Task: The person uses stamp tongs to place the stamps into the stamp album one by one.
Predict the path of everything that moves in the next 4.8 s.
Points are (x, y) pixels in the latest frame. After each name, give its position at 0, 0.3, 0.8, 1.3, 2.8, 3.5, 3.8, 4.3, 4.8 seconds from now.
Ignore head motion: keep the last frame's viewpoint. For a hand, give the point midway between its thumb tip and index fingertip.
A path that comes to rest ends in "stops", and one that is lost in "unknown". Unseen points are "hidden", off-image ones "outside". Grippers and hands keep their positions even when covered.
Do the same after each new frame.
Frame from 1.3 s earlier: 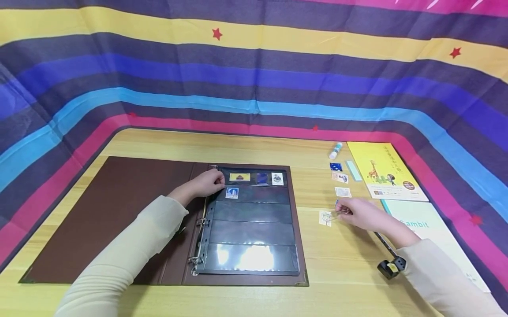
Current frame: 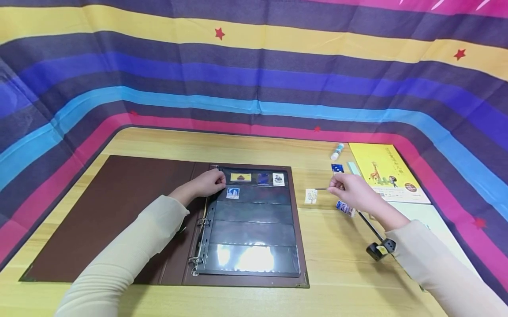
metal stamp tongs: (326, 188) (294, 177) (266, 170) (262, 183) (335, 185) (353, 206) (343, 199) (332, 192) (323, 182)
cream stamp with plant drawing: (311, 196) (279, 185) (252, 178) (249, 192) stops
long blue and pink patterned stamp: (345, 208) (345, 208) (345, 208) (345, 208) (345, 208) (338, 207) (332, 206) (331, 207) (313, 195)
right hand: (330, 191) (299, 178) (267, 173) (262, 183) (338, 188) (355, 210) (344, 203) (336, 194) (327, 183)

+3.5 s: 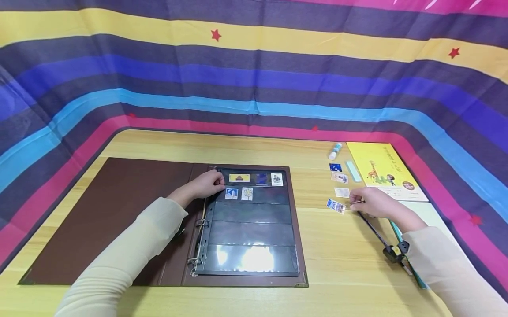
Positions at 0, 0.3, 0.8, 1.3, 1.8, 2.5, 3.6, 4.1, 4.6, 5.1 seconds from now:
metal stamp tongs: (352, 204) (341, 198) (330, 191) (321, 181) (287, 170) (276, 180) (273, 185) (309, 170) (352, 186) (340, 187)
long blue and pink patterned stamp: (336, 206) (330, 205) (329, 205) (311, 194) (274, 179) (261, 188) (261, 194) stops
pale white stamp: (342, 192) (342, 192) (342, 192) (342, 192) (342, 192) (342, 192) (342, 192) (342, 192) (342, 192) (327, 192)
right hand: (353, 208) (343, 202) (334, 193) (325, 182) (290, 171) (277, 182) (276, 182) (311, 171) (356, 189) (343, 191)

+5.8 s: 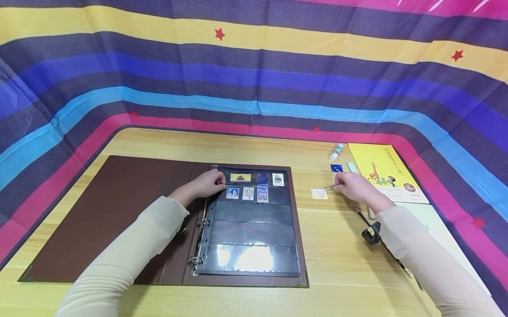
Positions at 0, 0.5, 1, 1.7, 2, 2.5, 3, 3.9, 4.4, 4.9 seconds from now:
metal stamp tongs: (333, 187) (332, 189) (319, 186) (269, 188) (258, 185) (250, 183) (248, 199) (241, 198) (253, 191) (325, 169)
pale white stamp: (319, 194) (321, 199) (303, 195) (255, 197) (244, 196) (237, 191) (233, 206) (229, 211) stops
right hand: (337, 189) (337, 190) (323, 187) (273, 188) (260, 187) (252, 184) (249, 200) (241, 201) (255, 192) (329, 170)

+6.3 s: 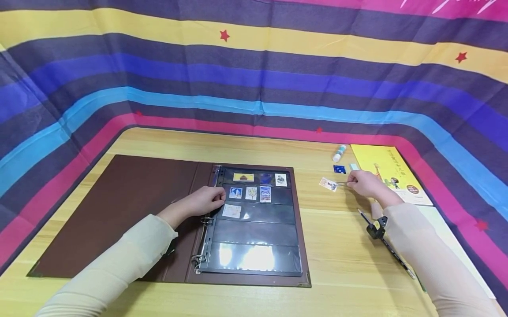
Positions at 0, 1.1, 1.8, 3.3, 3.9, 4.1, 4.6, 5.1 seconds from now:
metal stamp tongs: (344, 183) (331, 179) (302, 173) (267, 198) (309, 172) (329, 166) (349, 171) (332, 171)
peach portrait stamp: (328, 184) (325, 190) (288, 186) (255, 212) stops
dark blue stamp with white spots: (340, 169) (340, 169) (340, 169) (340, 169) (340, 169) (339, 169) (339, 169) (328, 175)
right hand: (350, 185) (336, 178) (306, 173) (271, 198) (314, 173) (333, 168) (350, 173) (336, 172)

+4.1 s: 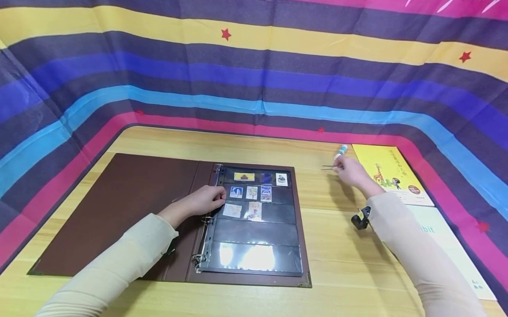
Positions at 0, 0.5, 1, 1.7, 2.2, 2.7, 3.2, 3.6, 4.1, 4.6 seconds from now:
metal stamp tongs: (330, 166) (350, 171) (334, 171) (337, 170) (340, 173) (308, 175) (282, 185) (282, 194) (287, 202) (285, 201)
dark blue stamp with white spots: (342, 169) (340, 170) (330, 175) (330, 176) (330, 180) (297, 183) (271, 193) (272, 202) (275, 209) (275, 211)
right hand: (335, 168) (352, 173) (337, 172) (344, 171) (347, 173) (314, 175) (288, 187) (288, 196) (292, 203) (289, 201)

